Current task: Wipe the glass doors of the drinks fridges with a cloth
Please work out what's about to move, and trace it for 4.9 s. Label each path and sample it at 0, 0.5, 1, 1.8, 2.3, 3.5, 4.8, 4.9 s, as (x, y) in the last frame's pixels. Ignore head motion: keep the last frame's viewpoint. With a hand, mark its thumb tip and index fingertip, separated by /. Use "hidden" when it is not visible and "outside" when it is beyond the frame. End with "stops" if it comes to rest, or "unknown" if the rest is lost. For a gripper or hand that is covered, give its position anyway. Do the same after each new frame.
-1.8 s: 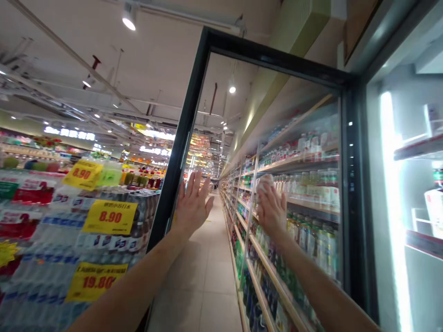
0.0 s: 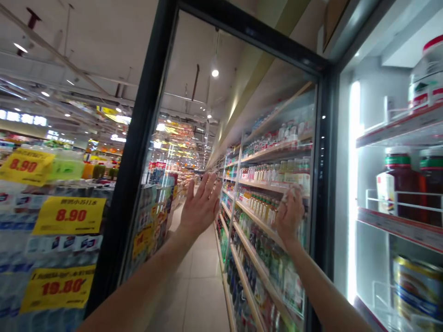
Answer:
small pale cleaning cloth: (293, 195) (263, 196) (242, 192) (271, 164) (247, 155) (189, 155) (227, 199) (204, 168)
left hand: (218, 199)/(223, 183) (216, 198)/(222, 183) (215, 199)/(222, 181) (191, 184)/(185, 164) (189, 185)/(186, 167) (199, 175)/(201, 157) (221, 207)/(232, 192) (209, 189)/(216, 172)
right hand: (284, 206)/(287, 192) (261, 215)/(258, 200) (246, 209)/(243, 193) (258, 177)/(261, 162) (239, 172)/(247, 151) (242, 178)/(246, 163) stops

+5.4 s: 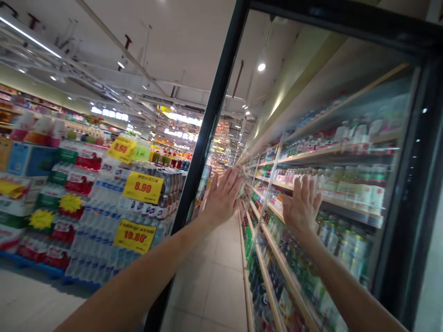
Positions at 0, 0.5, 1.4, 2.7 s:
small pale cleaning cloth: (237, 184) (240, 227) (231, 211) (260, 218)
left hand: (240, 203)/(247, 186) (233, 236)/(242, 221) (229, 231)/(235, 213) (257, 225)/(266, 208)

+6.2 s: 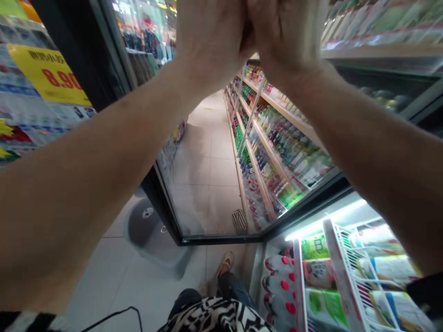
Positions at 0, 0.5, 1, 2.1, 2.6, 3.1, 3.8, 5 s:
small pale cleaning cloth: hidden outside outside (269, 101) (283, 113) (321, 105) (369, 123) (353, 129)
left hand: (262, 22)/outside (241, 70)/outside (241, 77)/outside (233, 89)/(239, 11) (233, 89)/(238, 16) (231, 99)/(240, 41) (227, 114)/(239, 74) (226, 114)/(239, 76)

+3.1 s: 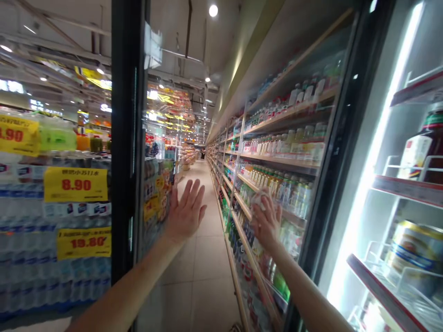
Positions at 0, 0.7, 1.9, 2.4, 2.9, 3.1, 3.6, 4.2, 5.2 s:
small pale cleaning cloth: (261, 200) (293, 208) (287, 211) (278, 210) (274, 206) (235, 212) (254, 198) (271, 187) (240, 181)
left hand: (205, 206)/(205, 188) (203, 215)/(207, 197) (203, 215)/(208, 198) (203, 214)/(207, 198) (203, 216)/(208, 199) (203, 217)/(208, 200) (203, 216)/(208, 199) (203, 216)/(207, 200) (206, 205)/(210, 187)
right hand: (258, 215)/(257, 202) (276, 219)/(283, 204) (274, 225)/(279, 211) (261, 224)/(265, 209) (255, 221)/(261, 205) (237, 229)/(234, 214) (247, 214)/(246, 199) (255, 205)/(258, 189) (231, 204)/(229, 188)

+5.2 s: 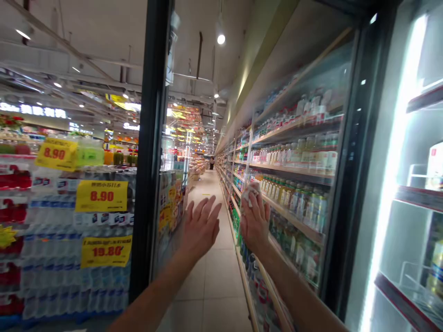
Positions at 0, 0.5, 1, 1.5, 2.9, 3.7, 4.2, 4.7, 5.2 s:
small pale cleaning cloth: (251, 193) (267, 176) (258, 178) (254, 172) hidden (290, 152) (290, 150) (286, 128) (271, 126)
left hand: (217, 216)/(222, 199) (219, 194)/(219, 173) (218, 193)/(218, 173) unknown
right hand: (242, 216)/(240, 199) (264, 195)/(264, 178) (264, 193)/(259, 180) (250, 191)/(247, 176) unknown

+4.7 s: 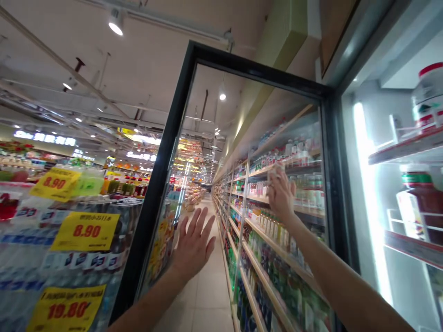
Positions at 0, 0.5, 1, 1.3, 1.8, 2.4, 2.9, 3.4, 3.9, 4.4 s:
small pale cleaning cloth: (276, 173) (263, 172) (250, 175) (260, 174) (280, 187) (242, 208) (228, 220) (250, 231) (270, 229) (271, 228)
left hand: (214, 234)/(214, 215) (214, 197)/(209, 176) (213, 196)/(208, 177) (210, 196)/(208, 178) (210, 197)/(208, 178) (211, 197)/(208, 177) (211, 210)/(212, 191) (209, 224)/(210, 204) stops
right hand: (267, 188)/(264, 175) (252, 189)/(248, 173) (243, 195)/(241, 179) (249, 192)/(246, 178) (265, 201)/(268, 186) (248, 226)/(243, 211) (232, 239)/(226, 224) (242, 253)/(239, 236) (251, 251)/(251, 233) (257, 251)/(258, 231)

